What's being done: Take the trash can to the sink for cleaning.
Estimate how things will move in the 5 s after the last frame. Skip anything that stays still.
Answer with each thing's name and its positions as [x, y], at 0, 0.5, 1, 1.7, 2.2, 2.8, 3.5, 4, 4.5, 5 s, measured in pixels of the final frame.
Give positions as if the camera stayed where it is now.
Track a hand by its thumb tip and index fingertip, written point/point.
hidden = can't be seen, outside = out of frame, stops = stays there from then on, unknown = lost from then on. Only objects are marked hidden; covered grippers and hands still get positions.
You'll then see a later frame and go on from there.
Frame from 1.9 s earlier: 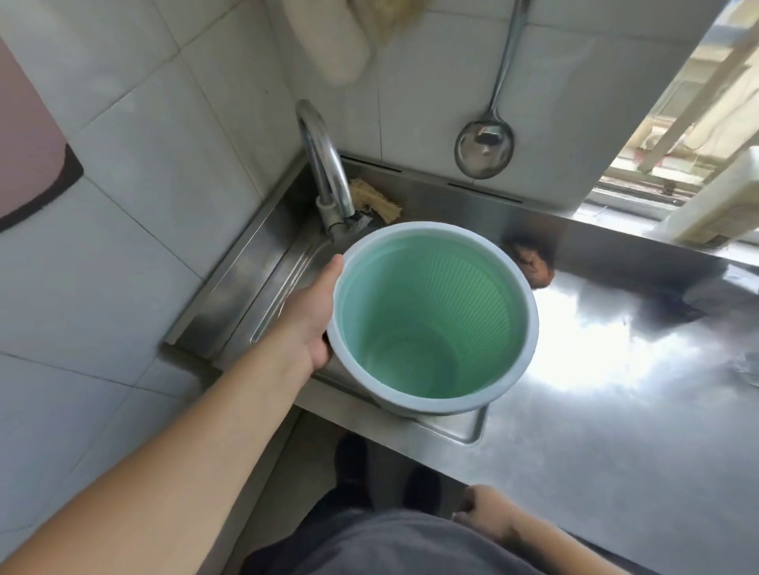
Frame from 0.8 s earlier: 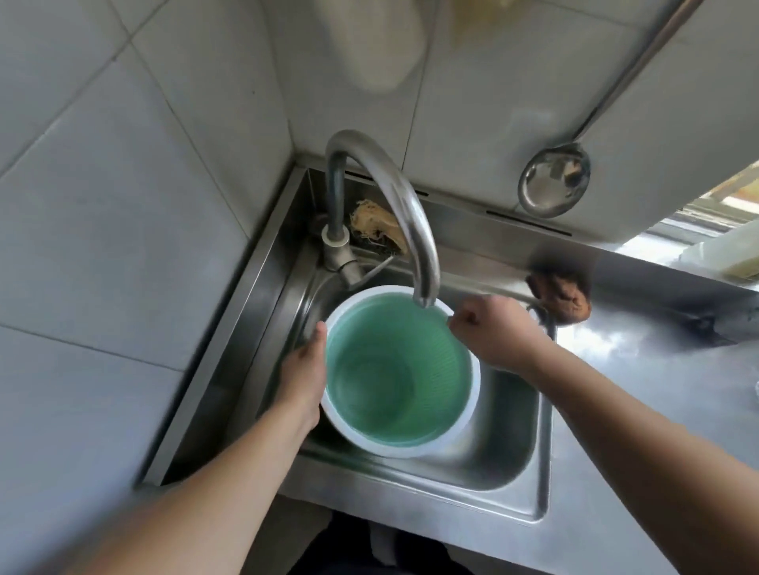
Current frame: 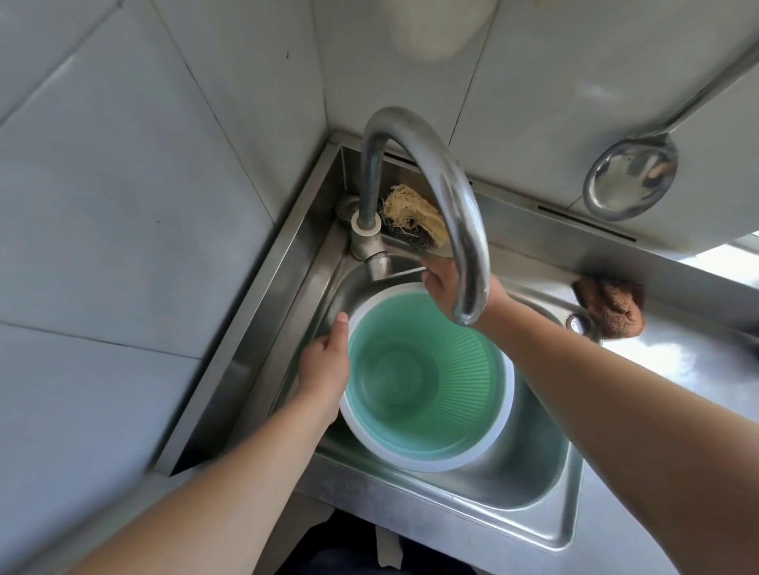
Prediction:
metal faucet lever: [401, 273] [399, 280] [398, 278] [398, 279] [399, 279] [399, 279] [400, 271] [400, 266] [413, 264] [413, 264]
right hand: [430, 297]/[424, 286] [430, 292]/[421, 287] [426, 289]/[419, 287] [427, 291]/[420, 290] [428, 289]/[420, 287] [428, 291]/[421, 290] [430, 276]/[425, 277] [431, 256]/[424, 258] [456, 272]/[456, 268] [509, 359]/[510, 390]

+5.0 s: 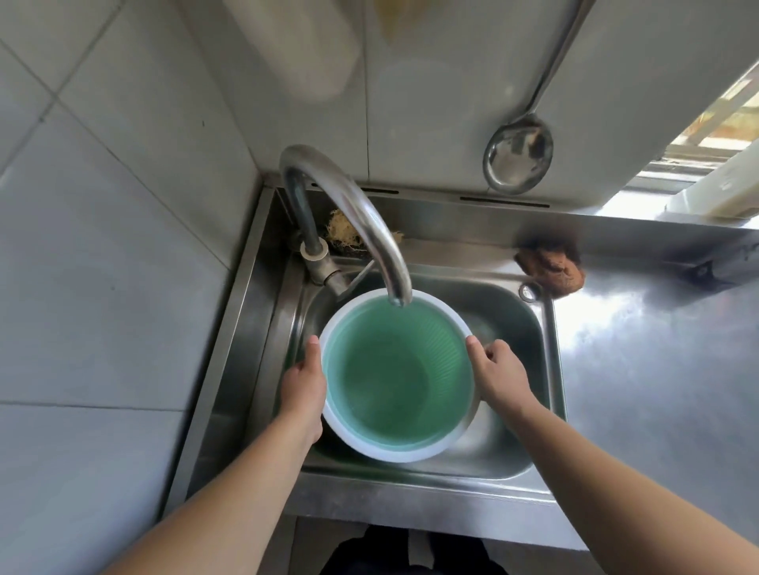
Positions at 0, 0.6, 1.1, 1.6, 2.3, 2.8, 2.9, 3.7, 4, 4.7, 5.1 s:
green ribbed trash can with white rim: [398, 375] [463, 371] [477, 370] [462, 382] [461, 368] [454, 371] [443, 369] [466, 375] [453, 372] [565, 385] [602, 425]
left hand: [311, 335]/[326, 365] [374, 325]/[392, 344] [385, 320]/[403, 340] [370, 339]/[390, 358] [369, 327]/[386, 346] [363, 334]/[382, 355] [353, 335]/[373, 357] [370, 342]/[394, 361] [359, 337]/[382, 357] [417, 346]/[447, 359] [458, 398]/[482, 400]
right hand: [469, 336]/[479, 364] [549, 327]/[536, 365] [563, 326]/[544, 360] [548, 331]/[536, 375] [547, 318]/[529, 354] [530, 315]/[525, 349] [519, 313]/[518, 344] [540, 316]/[530, 355] [535, 314]/[523, 351] [696, 285]/[674, 282] [706, 282]/[677, 290]

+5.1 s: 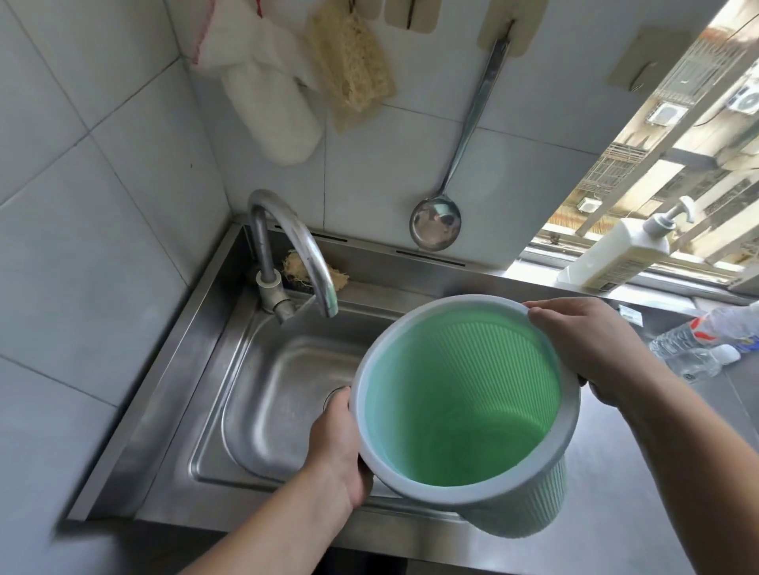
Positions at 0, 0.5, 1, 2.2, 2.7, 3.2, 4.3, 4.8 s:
green ribbed trash can with white rim: [467, 415] [483, 437] [480, 429] [488, 429] [500, 427] stops
left hand: [367, 398]/[387, 401] [388, 428]/[400, 421] [381, 420]/[396, 411] [382, 426]/[400, 420] [391, 445]/[401, 435] [401, 453]/[412, 444] unknown
right hand: [531, 311]/[511, 314] [497, 324]/[503, 334] [486, 313]/[487, 324] unknown

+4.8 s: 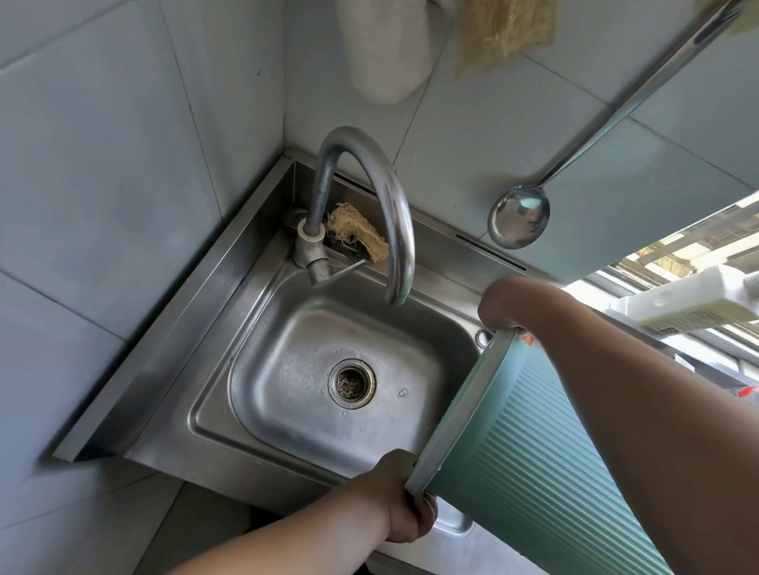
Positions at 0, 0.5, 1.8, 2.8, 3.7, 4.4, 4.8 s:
green ribbed trash can with white rim: [546, 462] [539, 445] [393, 388] [376, 387] [380, 387] [391, 389] [407, 400]
brown cleaning rag: [527, 338] [527, 338] [527, 338] [507, 312] [384, 322] [347, 390] [359, 448]
right hand: [482, 325]/[483, 321] [506, 298]/[504, 310] [462, 363]/[466, 387] [502, 319]/[506, 308] [387, 320]/[382, 321] [332, 380]/[340, 400] [359, 447]/[371, 465]

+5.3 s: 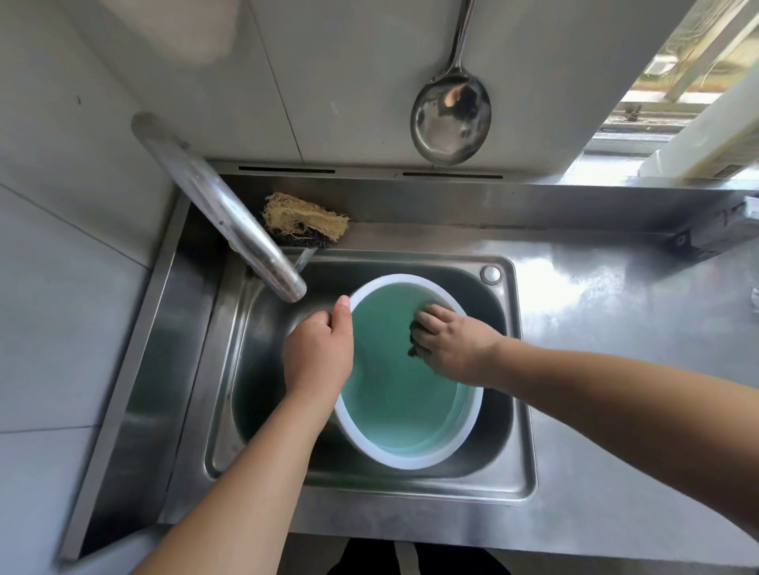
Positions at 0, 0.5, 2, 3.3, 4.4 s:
green ribbed trash can with white rim: [406, 371] [413, 375] [386, 380] [377, 377] [421, 389]
brown cleaning rag: [419, 336] [420, 361] [339, 342] [327, 343] [389, 336]
left hand: [339, 296]/[343, 340] [352, 298]/[350, 347] [306, 319]/[315, 348] [292, 320]/[312, 344] [381, 313]/[363, 358]
right hand: [430, 352]/[429, 343] [423, 386]/[415, 363] [338, 341]/[354, 339] [319, 350]/[327, 335] [372, 353]/[373, 341]

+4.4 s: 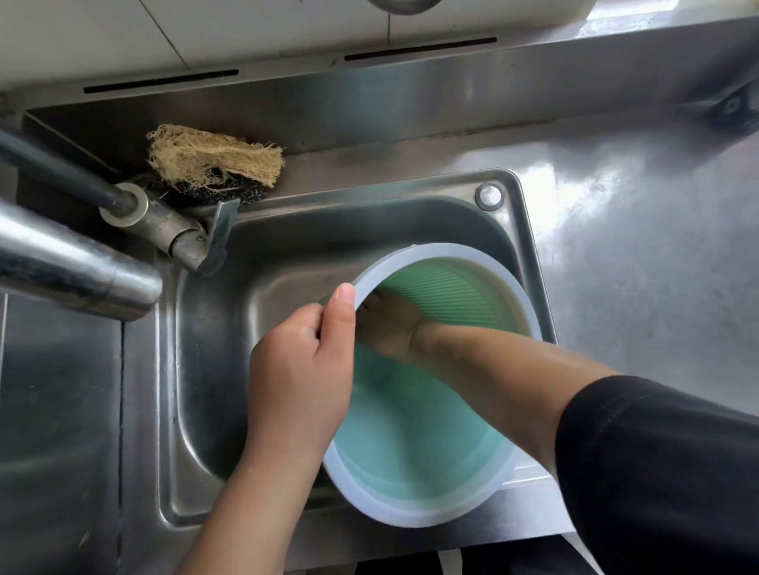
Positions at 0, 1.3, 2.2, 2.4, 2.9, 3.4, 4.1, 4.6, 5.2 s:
green ribbed trash can with white rim: [427, 385] [398, 387] [409, 403] [412, 407] [420, 412] [417, 412] [421, 411] [445, 420] [463, 409]
brown cleaning rag: [370, 301] [332, 312] [336, 404] [327, 373] [366, 329] [352, 421] [377, 444] [421, 362] [438, 481]
left hand: [346, 283]/[333, 354] [280, 313]/[288, 364] [285, 319]/[296, 375] [290, 321]/[297, 375] [306, 323]/[301, 380] [290, 333]/[292, 393] [296, 326]/[309, 389] [326, 334]/[319, 409] [330, 324]/[342, 396]
right hand: [353, 324]/[351, 307] [332, 332]/[321, 317] [331, 391]/[340, 387] [322, 370]/[320, 369] [367, 336]/[370, 315] [339, 404]/[346, 404] [396, 447]/[380, 448] [418, 375]/[410, 349] [485, 482]/[472, 496]

